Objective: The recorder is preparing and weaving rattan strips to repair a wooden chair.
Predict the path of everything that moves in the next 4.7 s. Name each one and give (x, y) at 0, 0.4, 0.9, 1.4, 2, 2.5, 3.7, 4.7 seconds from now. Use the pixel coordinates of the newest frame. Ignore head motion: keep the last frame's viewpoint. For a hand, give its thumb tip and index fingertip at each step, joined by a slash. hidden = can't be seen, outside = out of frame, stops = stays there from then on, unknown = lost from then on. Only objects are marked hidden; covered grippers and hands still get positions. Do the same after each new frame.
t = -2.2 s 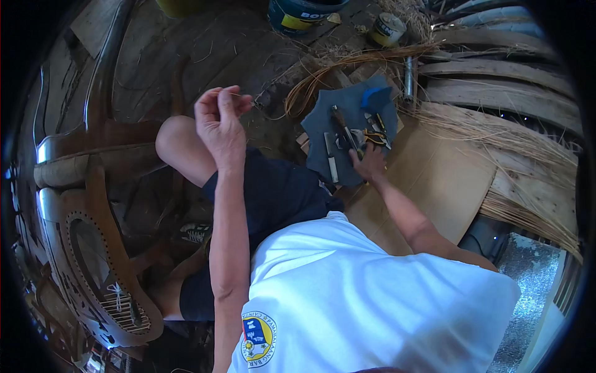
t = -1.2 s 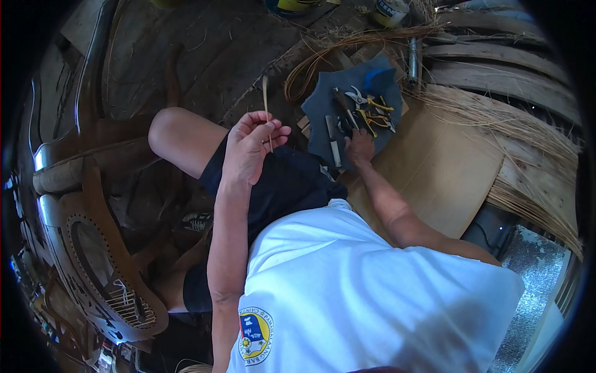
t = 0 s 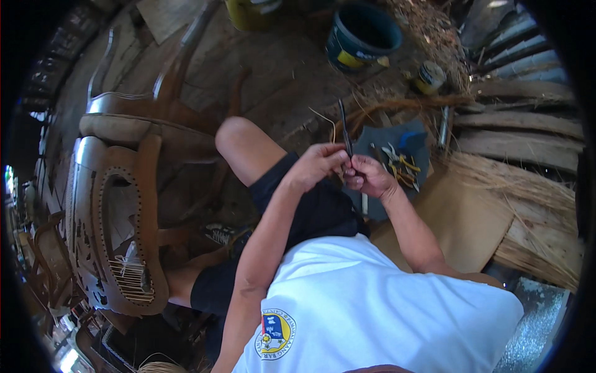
long thin rattan strip: (332, 129) (309, 122) (302, 119) (299, 117) (310, 118) (336, 128) (324, 128) (300, 190)
black metal scissors: (346, 135) (328, 125) (357, 118) (355, 111) (318, 127) (324, 116) (311, 116) (289, 114)
left hand: (344, 152)/(347, 149) (337, 143)/(334, 147) (326, 133)/(323, 137) (323, 135)/(324, 134) (326, 137)/(322, 127) (332, 140)/(333, 145) (320, 137)/(311, 149) (308, 154)/(289, 136)
right hand: (355, 159)/(352, 165) (342, 144)/(337, 153) (364, 134)/(359, 143) (355, 123)/(363, 126) (336, 137)/(336, 138) (340, 126)/(344, 133) (324, 117)/(331, 130) (309, 110)/(317, 123)

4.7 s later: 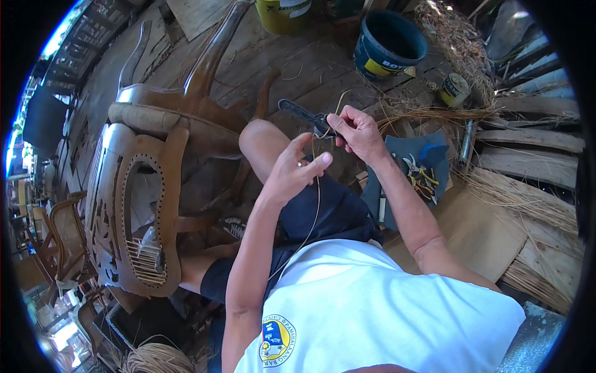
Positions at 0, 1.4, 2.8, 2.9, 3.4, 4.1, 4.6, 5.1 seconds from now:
long thin rattan strip: (318, 191) (320, 179) (325, 192) (325, 193) (329, 190) (332, 187) (338, 186) (338, 184)
black metal scissors: (312, 118) (341, 111) (334, 154) (335, 153) (340, 156) stops
left hand: (327, 157)/(311, 140) (288, 201)/(279, 168) (362, 135)/(359, 131) (359, 133)/(357, 129) (357, 134)/(355, 132) (363, 130)/(362, 130) (362, 134)/(358, 132) (357, 119)/(352, 112)
right hand: (331, 116)/(339, 129) (354, 107)/(358, 119) (344, 159)/(350, 161) stops

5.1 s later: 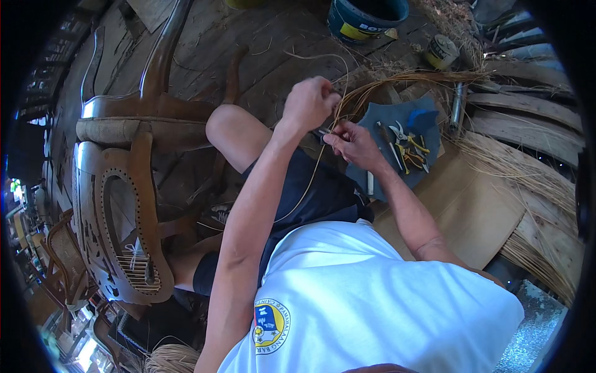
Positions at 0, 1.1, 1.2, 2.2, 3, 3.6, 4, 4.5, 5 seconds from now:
long thin rattan strip: (318, 164) (325, 117) (325, 118) (319, 120) (323, 101) (165, 269) (277, 66) (317, 88) (298, 115)
black metal scissors: (321, 134) (310, 115) (309, 115) (306, 98) (297, 107) (370, 61) (301, 96) (281, 96) (288, 90)
left hand: (332, 91)/(326, 84) (318, 135)/(311, 142) (317, 135)/(309, 142) (319, 118)/(319, 125) (316, 117)/(310, 126) (181, 290)/(187, 289) (270, 108)/(279, 111) (295, 122)/(298, 124) (285, 141)/(290, 144)
right hand: (327, 137)/(333, 139) (323, 115)/(331, 127) (322, 114)/(331, 127) (321, 101)/(328, 113) (316, 105)/(325, 120) (384, 62)/(387, 75) (326, 90)/(329, 98) (309, 103)/(316, 107) (315, 92)/(318, 98)

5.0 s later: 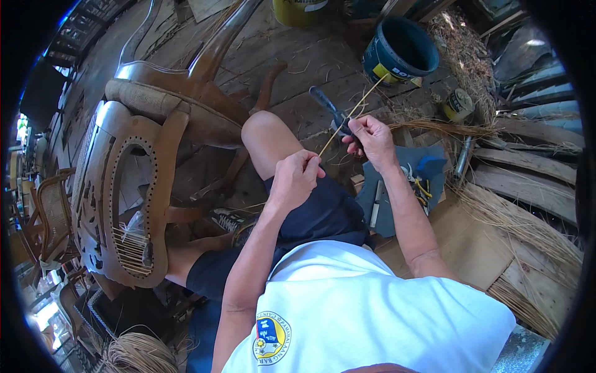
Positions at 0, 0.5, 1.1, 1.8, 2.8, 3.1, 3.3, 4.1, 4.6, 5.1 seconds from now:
long thin rattan strip: (332, 138) (344, 130) (290, 217) (307, 136) (283, 153) (270, 152) (284, 152) (318, 156) (307, 185) (323, 174)
black metal scissors: (335, 113) (321, 130) (381, 107) (372, 168) (389, 180) stops
knife with a white handle: (376, 205) (376, 205) (376, 205) (376, 205) (376, 205) (376, 205) (376, 205) (379, 188) (338, 163) (370, 134)
thin rattan shaving: hidden hidden hidden (369, 128) (427, 123) (453, 120) hidden hidden hidden hidden
left hand: (316, 159)/(318, 163) (331, 149)/(327, 153) (248, 283)/(245, 289) (288, 185)/(294, 182) (271, 196)/(276, 193) (263, 192)/(269, 187) (272, 195)/(279, 191) (303, 186)/(307, 186) (298, 206)/(299, 207) (299, 202)/(298, 186)
right hand: (352, 121)/(352, 128) (336, 134)/(340, 146) (384, 102)/(384, 113) (378, 169)/(380, 173) (428, 157)/(428, 161) (452, 133)/(446, 131) (390, 185)/(396, 186) (370, 186)/(354, 186) (319, 162)/(318, 164) (347, 133)/(347, 133)

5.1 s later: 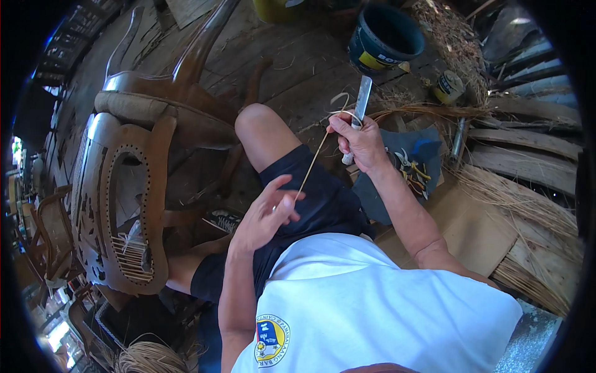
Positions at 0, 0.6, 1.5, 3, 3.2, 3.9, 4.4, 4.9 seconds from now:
long thin rattan strip: (313, 163) (315, 146) (320, 159) (190, 172) (203, 157) (283, 119) (279, 119) (280, 112)
knife with a white handle: (358, 119) (367, 94) (326, 167) (324, 74) (373, 42) (392, 181) (398, 186) (398, 186)
left hand: (290, 193)/(289, 178) (291, 187)/(294, 192) (317, 168)/(317, 169) (72, 323)/(73, 318) (85, 338)/(85, 332) (234, 127)/(222, 122) (244, 169)/(242, 164) (239, 143)/(240, 144)
right hand: (335, 120)/(334, 120) (349, 94)/(350, 96) (326, 149)/(326, 164) (348, 72)/(352, 75) (369, 43)/(374, 44) (376, 174)/(380, 170) (386, 194)/(391, 187) (432, 165)/(437, 162)

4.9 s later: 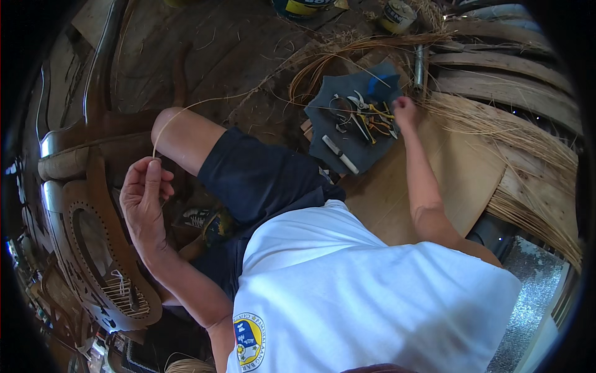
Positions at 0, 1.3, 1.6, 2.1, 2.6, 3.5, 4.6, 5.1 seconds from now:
long thin rattan strip: (186, 108) (197, 126) (180, 109) (157, 68) (222, 171) (159, 62) (231, 93) (289, 82)
black metal scissors: (342, 116) (342, 116) (342, 116) (342, 116) (342, 116) (342, 116) (341, 104) (296, 80)
thin rattan shaving: (363, 69) (363, 69) (357, 65) outside hidden hidden hidden hidden
left hand: (154, 162)/(159, 161) (170, 182)/(175, 181) (137, 156)/(143, 154) (116, 149)/(121, 140) (182, 249)/(177, 250) (116, 240)/(119, 238) (225, 120)/(234, 120) (287, 95)/(292, 97)
right hand: (395, 101)/(399, 97) (365, 126)/(369, 117) (352, 114)/(354, 109) outside (269, 105)/(271, 105) outside (352, 122)/(354, 122) (323, 102)/(315, 112)

